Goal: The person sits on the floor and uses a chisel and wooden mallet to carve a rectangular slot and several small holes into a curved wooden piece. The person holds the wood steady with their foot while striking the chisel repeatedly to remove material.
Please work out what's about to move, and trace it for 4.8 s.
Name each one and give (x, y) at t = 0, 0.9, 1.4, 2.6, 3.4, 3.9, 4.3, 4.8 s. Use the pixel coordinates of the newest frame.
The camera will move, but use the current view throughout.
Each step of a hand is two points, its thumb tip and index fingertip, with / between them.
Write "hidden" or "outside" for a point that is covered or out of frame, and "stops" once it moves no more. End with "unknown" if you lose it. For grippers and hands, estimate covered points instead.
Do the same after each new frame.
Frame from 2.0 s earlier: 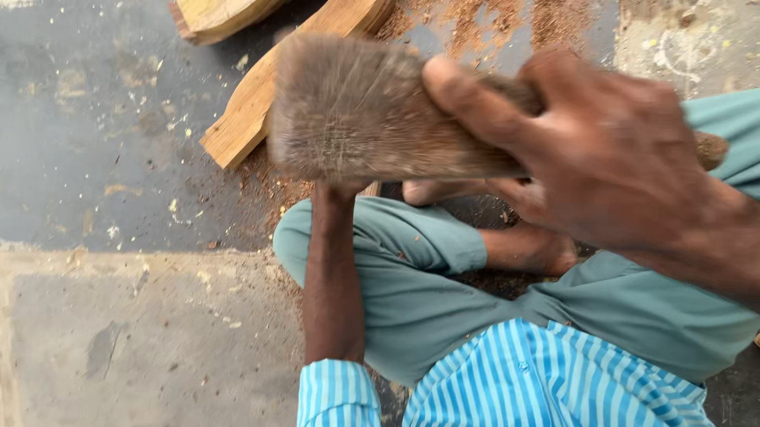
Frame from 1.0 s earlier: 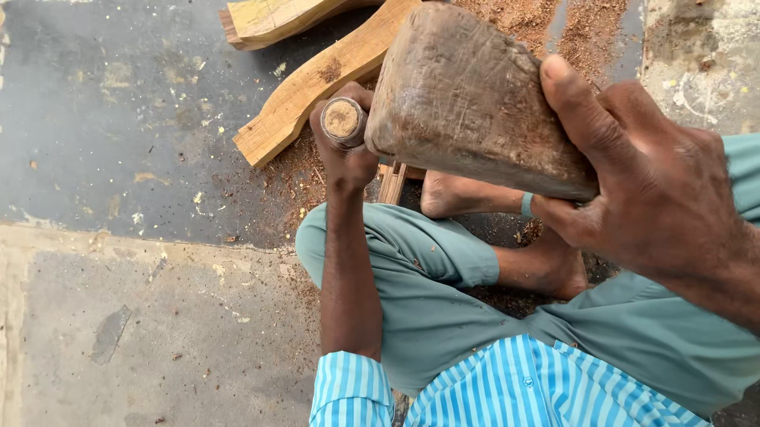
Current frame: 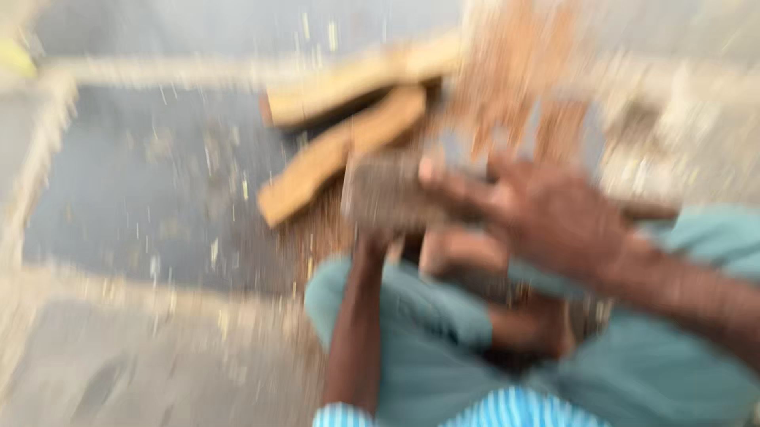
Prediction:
wooden mallet: (445, 196) (544, 222) (593, 217) (516, 147) (618, 140) (638, 162) (616, 148) (511, 151)
wide chisel with blue blade: (366, 186) (385, 169) (419, 202) (429, 202) (389, 190) (407, 178) (428, 184) (429, 195)
left hand: (417, 208)/(401, 188) (404, 183)/(379, 163) (444, 202)/(431, 201) (461, 207)/(452, 189) (418, 189)/(409, 178) (450, 182)/(446, 161) (458, 187)/(446, 176) (461, 204)/(450, 166)
right hand: (458, 259)/(428, 180) (532, 274)/(550, 183) (570, 286)/(581, 228) (539, 195)/(537, 166) (584, 232)/(601, 187) (619, 241)/(636, 186) (583, 231)/(605, 159) (547, 193)/(520, 110)

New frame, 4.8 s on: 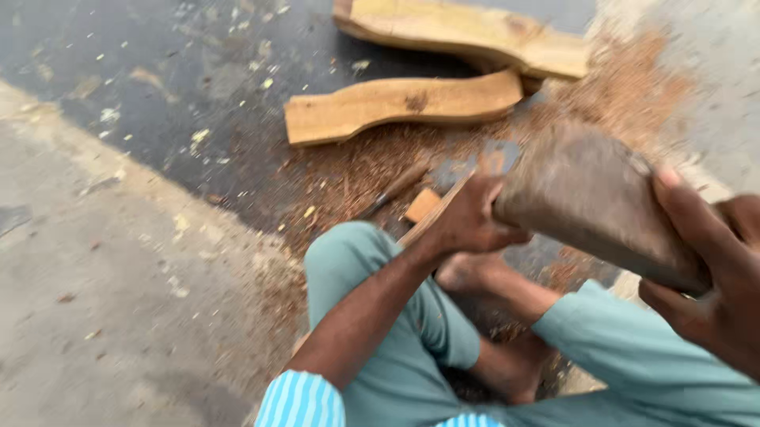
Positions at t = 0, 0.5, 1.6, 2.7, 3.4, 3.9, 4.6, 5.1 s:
wooden mallet: (612, 211) (590, 220) (619, 289) (606, 293) (715, 264) (584, 182) (624, 260) (608, 277)
wide chisel with blue blade: (499, 208) (488, 206) (324, 201) stops
narrow chisel with wooden handle: (391, 193) (391, 193) (410, 184) (502, 152) (492, 161) (502, 194) (533, 130) (490, 147)
left hand: (530, 235)/(539, 191) (517, 232)/(527, 203) (405, 188)/(389, 188) (537, 158)/(527, 144) (522, 167)/(512, 156) (521, 205)/(522, 183) (551, 137)/(536, 140) (527, 157)/(496, 117)
right hand: (618, 269)/(660, 180) (607, 286)/(646, 189) (597, 336)/(609, 307) (576, 320)/(599, 291) (639, 315)/(677, 280) (614, 239)/(655, 155) (584, 296)/(606, 256) (575, 304)/(602, 277)

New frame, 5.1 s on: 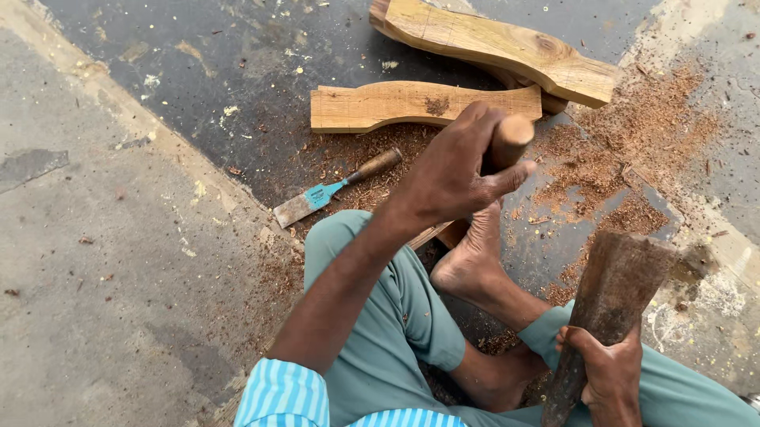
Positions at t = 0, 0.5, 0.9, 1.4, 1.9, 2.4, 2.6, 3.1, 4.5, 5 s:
wooden mallet: (608, 308) (602, 316) (714, 279) (653, 197) (600, 309) (586, 320) (592, 322) (709, 362) (572, 199) (572, 274)
narrow chisel with wooden handle: (499, 154) (443, 174) (472, 210) (465, 214) (490, 184) (485, 177) (479, 173) (471, 205) (505, 157) (523, 160)
left hand: (536, 171)/(512, 129) (473, 175)/(463, 170) (498, 227)/(491, 214) (488, 231)/(485, 214) (503, 213)/(493, 203) (522, 184)/(504, 180) (509, 191)/(496, 187) (503, 214)/(495, 206) (510, 177)/(504, 177) (536, 171)/(530, 175)
right hand: (571, 330)/(603, 308) (561, 336)/(595, 313) (598, 305)/(643, 285) (579, 279)/(621, 197) (561, 352)/(636, 294) (542, 351)/(583, 320) (546, 351)/(591, 316) (657, 328)/(715, 315) (570, 257)/(617, 188) (549, 286)/(580, 264)

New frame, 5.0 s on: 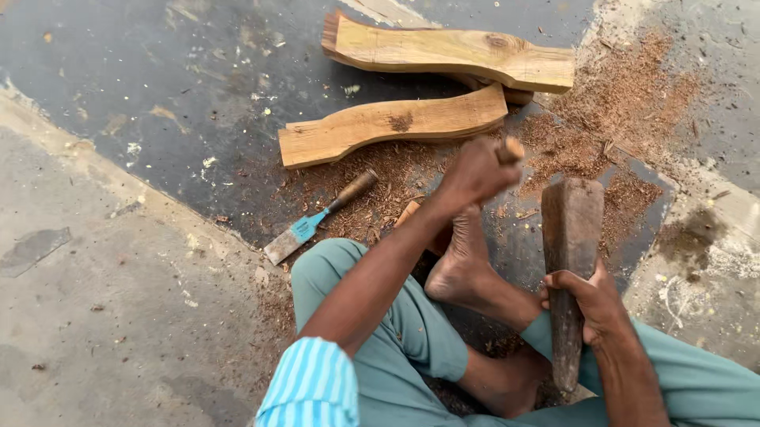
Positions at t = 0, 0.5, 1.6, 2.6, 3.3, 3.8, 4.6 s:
wooden mallet: (571, 261) (574, 257) outside (381, 419) outside (374, 322) (413, 346)
narrow chisel with wooden handle: (499, 157) (433, 128) (378, 261) (387, 285) (400, 278) stops
left hand: (513, 165)/(509, 169) (469, 128)/(458, 118) (392, 251)/(377, 256) (402, 266)/(389, 273) (416, 258)/(404, 268) (408, 255)/(397, 264) (435, 262)/(421, 255)
right hand: (550, 277)/(579, 249) (558, 274)/(576, 251) (416, 248)/(441, 196) (388, 265)/(430, 188) (379, 258)/(427, 181) (422, 384)/(370, 337) (460, 395)/(409, 368)

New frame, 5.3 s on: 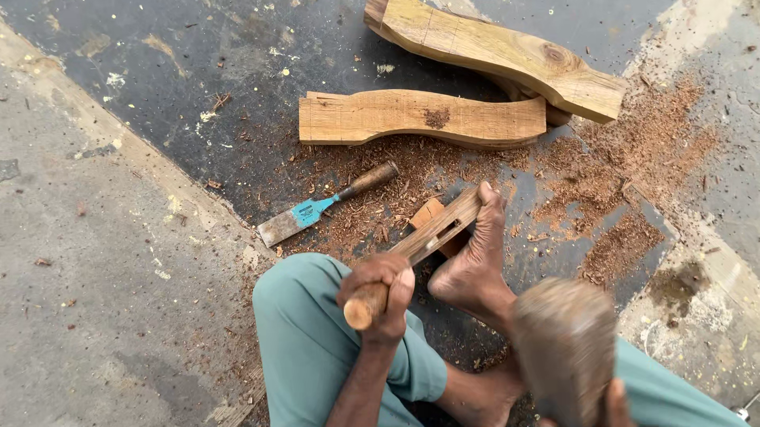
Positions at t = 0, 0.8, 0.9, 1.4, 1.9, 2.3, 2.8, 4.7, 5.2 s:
wooden mallet: (566, 356) (344, 411) (383, 365) (353, 407) outside (422, 345) (430, 327) hidden (611, 272)
narrow chisel with wooden handle: (378, 293) (414, 286) (411, 290) (406, 272) (407, 277) (406, 270) (405, 262) (491, 173) (554, 148)
left hand: (407, 270)/(390, 274) (444, 274)/(429, 275) (437, 271)/(421, 271) (421, 259)/(411, 259) (430, 253)/(416, 257) (422, 260)/(409, 264) (430, 260)/(419, 259) (534, 190)/(525, 167) (550, 181)/(541, 170)
right hand: (460, 233)/(481, 200) (418, 259)/(467, 201) (418, 265)/(478, 199) (429, 243)/(482, 193) outside/(473, 384) (443, 418)/(395, 355) (459, 395)/(425, 328) unknown

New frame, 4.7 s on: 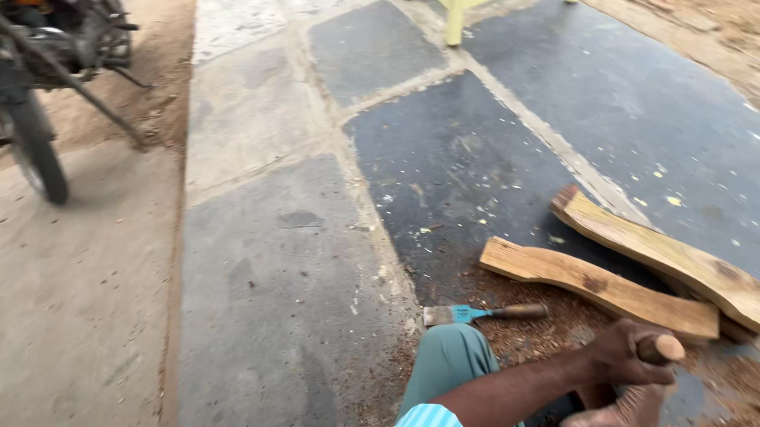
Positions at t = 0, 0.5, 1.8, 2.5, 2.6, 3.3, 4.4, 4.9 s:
narrow chisel with wooden handle: (648, 350) (738, 361) (610, 347) (588, 391) (564, 417) (620, 412) (716, 372) (739, 366)
left hand: (699, 382)/(690, 358) (731, 396)/(720, 381) (653, 366)/(643, 363) (618, 413)/(607, 403) (600, 419)/(592, 413) (652, 421)/(644, 414) (738, 402)/(731, 386) (735, 390)/(725, 391)

